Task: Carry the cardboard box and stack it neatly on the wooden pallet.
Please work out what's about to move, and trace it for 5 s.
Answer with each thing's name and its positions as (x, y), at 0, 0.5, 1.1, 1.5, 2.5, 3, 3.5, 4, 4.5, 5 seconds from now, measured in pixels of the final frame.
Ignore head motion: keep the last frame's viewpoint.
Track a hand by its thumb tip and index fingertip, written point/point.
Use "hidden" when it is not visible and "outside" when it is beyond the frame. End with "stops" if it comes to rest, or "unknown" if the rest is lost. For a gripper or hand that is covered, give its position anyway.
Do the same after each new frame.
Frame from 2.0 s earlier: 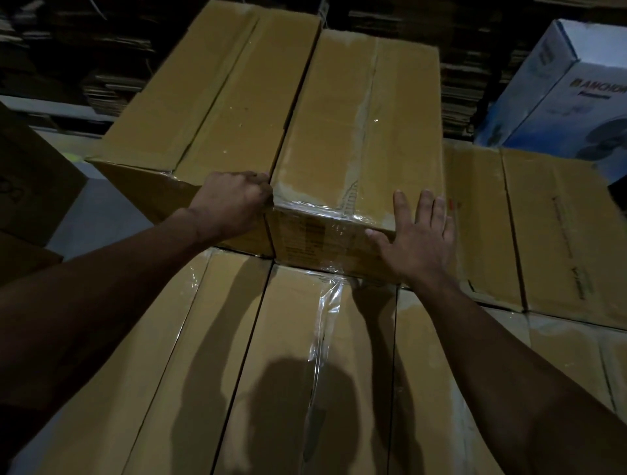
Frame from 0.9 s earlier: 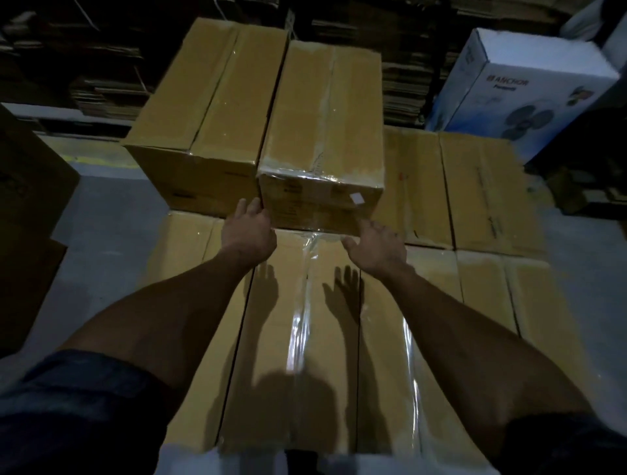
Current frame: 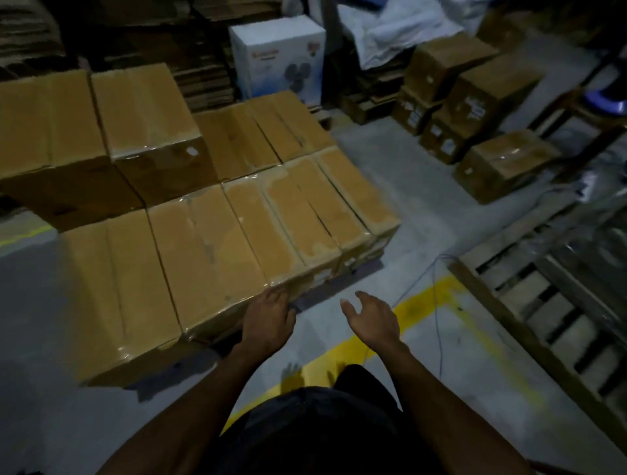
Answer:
brown cardboard box with clear tape and a dark slit: (492, 91) (492, 91) (492, 91) (492, 91) (492, 91) (489, 94) (488, 98) (491, 92) (506, 62) (489, 52)
left hand: (291, 311)/(283, 310) (441, 248)/(423, 246) (491, 160)/(474, 165) (497, 95)/(485, 99) (503, 38)/(493, 40) (491, 65)/(480, 63) (486, 72)/(478, 72) (493, 61)/(482, 64) (510, 28)/(494, 29) (500, 16)/(476, 20)
right hand: (342, 300)/(358, 291) (479, 263)/(486, 258) (529, 165)/(532, 172) (529, 104)/(534, 108) (523, 48)/(535, 55) (507, 74)/(521, 88) (508, 76)/(522, 90) (515, 71)/(528, 79) (536, 40)/(551, 47) (530, 24)/(540, 28)

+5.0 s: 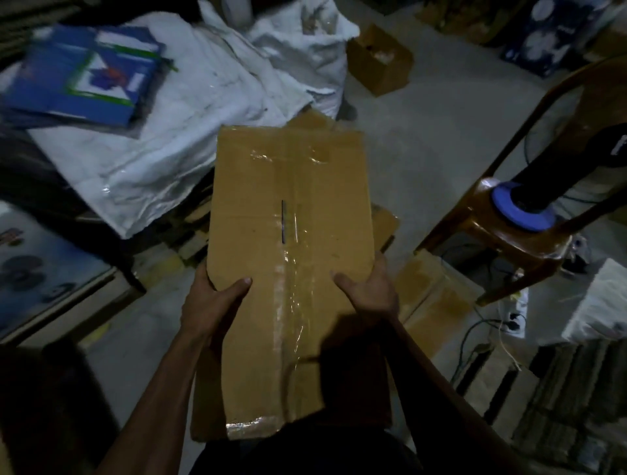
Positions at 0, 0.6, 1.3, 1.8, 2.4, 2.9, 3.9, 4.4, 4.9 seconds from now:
brown cardboard box with clear tape and a dark slit: (292, 274) (109, 386) outside outside hidden hidden hidden hidden outside
left hand: (250, 277)/(219, 256) outside outside unknown
right hand: (333, 271)/(368, 252) (117, 377)/(163, 289) outside outside unknown

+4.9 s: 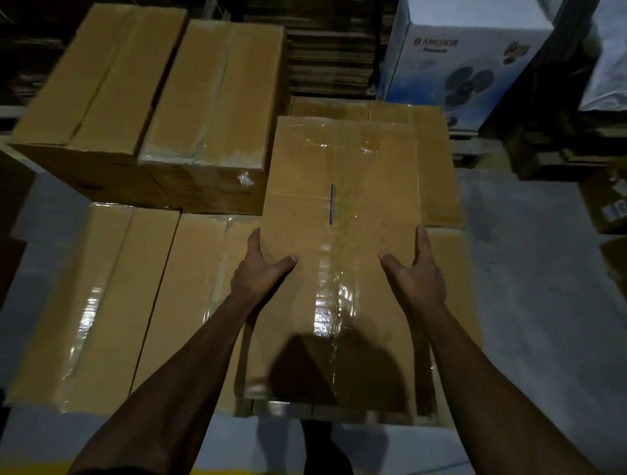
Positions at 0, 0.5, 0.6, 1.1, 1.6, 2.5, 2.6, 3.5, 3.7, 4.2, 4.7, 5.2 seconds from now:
brown cardboard box with clear tape and a dark slit: (341, 257) (331, 238) (333, 233) (330, 220) (332, 222) (336, 112) (336, 106) (332, 117) (330, 123) stops
left hand: (300, 254)/(262, 229) (291, 233)/(265, 214) (290, 235)/(266, 216) (274, 319)/(246, 305) (279, 327)/(255, 307) (287, 189)/(280, 181) (289, 180)/(282, 174) (288, 164)/(269, 174) (286, 162)/(271, 173) (284, 164)/(266, 175) (290, 173)/(272, 152) (271, 180)/(272, 157)
right hand: (383, 251)/(425, 222) (366, 231)/(398, 208) (364, 232)/(400, 209) (375, 321)/(399, 320) (375, 332)/(391, 322) (382, 193)/(388, 186) (382, 183)/(389, 179) (373, 166)/(387, 168) (374, 162)/(386, 163) (374, 165)/(387, 164) (372, 161)/(385, 168) (372, 157)/(390, 170)

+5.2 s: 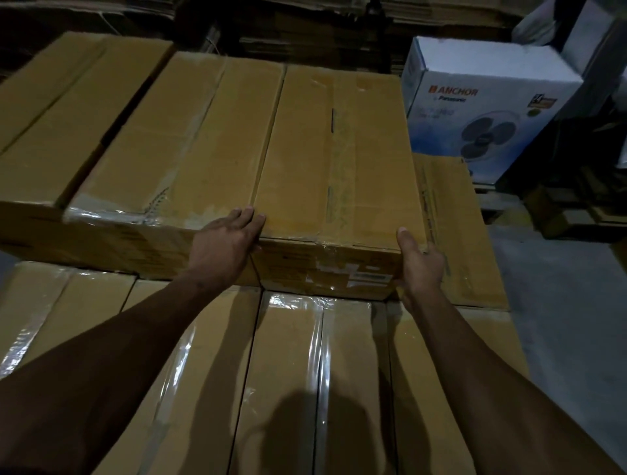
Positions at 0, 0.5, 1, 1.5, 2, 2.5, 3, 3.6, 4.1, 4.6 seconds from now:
left hand: (255, 249)/(257, 217) (251, 245)/(257, 211) (258, 381)/(243, 344) unknown
right hand: (400, 222)/(419, 237) (400, 229)/(418, 240) (404, 403)/(427, 364) unknown

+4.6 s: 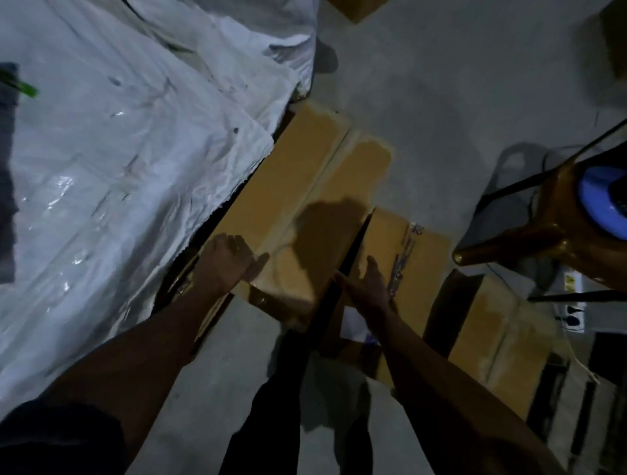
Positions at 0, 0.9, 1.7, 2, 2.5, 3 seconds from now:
brown cardboard box with pale worn edges: (299, 211) (306, 209) (308, 237) (307, 252) (328, 354) outside
left hand: (250, 256)/(226, 243) (261, 225)/(236, 236) (276, 245)/(253, 236) (275, 255)/(250, 245) (294, 434)/(226, 400) outside
right hand: (337, 275)/(368, 257) (335, 201)/(369, 204) (335, 261)/(365, 255) (337, 273)/(365, 266) (395, 404)/(422, 352) outside

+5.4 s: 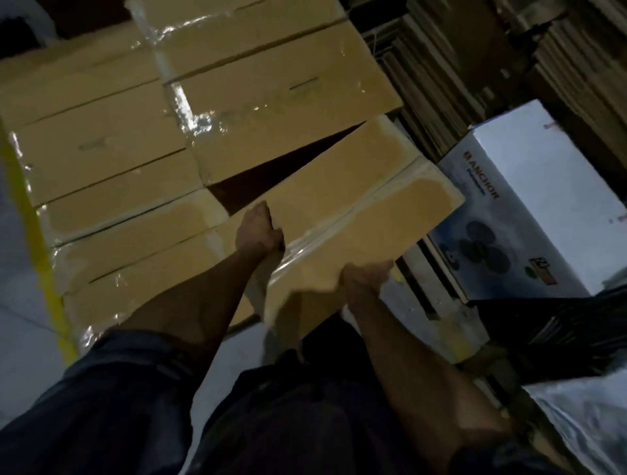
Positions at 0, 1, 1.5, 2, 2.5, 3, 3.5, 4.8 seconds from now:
brown cardboard box with pale worn edges: (343, 223) (344, 210) (348, 194) (343, 188) (340, 191) (346, 185) (350, 186) hidden
left hand: (280, 232)/(270, 220) (257, 249)/(236, 286) (253, 219)/(229, 251) (251, 212)/(230, 240) (248, 210)/(230, 244) (265, 230)/(243, 240) (272, 291)/(245, 295) outside
right hand: (349, 261)/(376, 264) (375, 159)/(407, 128) (388, 148)/(425, 127) (386, 147)/(422, 128) (384, 148)/(422, 127) (384, 153)/(394, 133) (321, 234)/(306, 212) outside

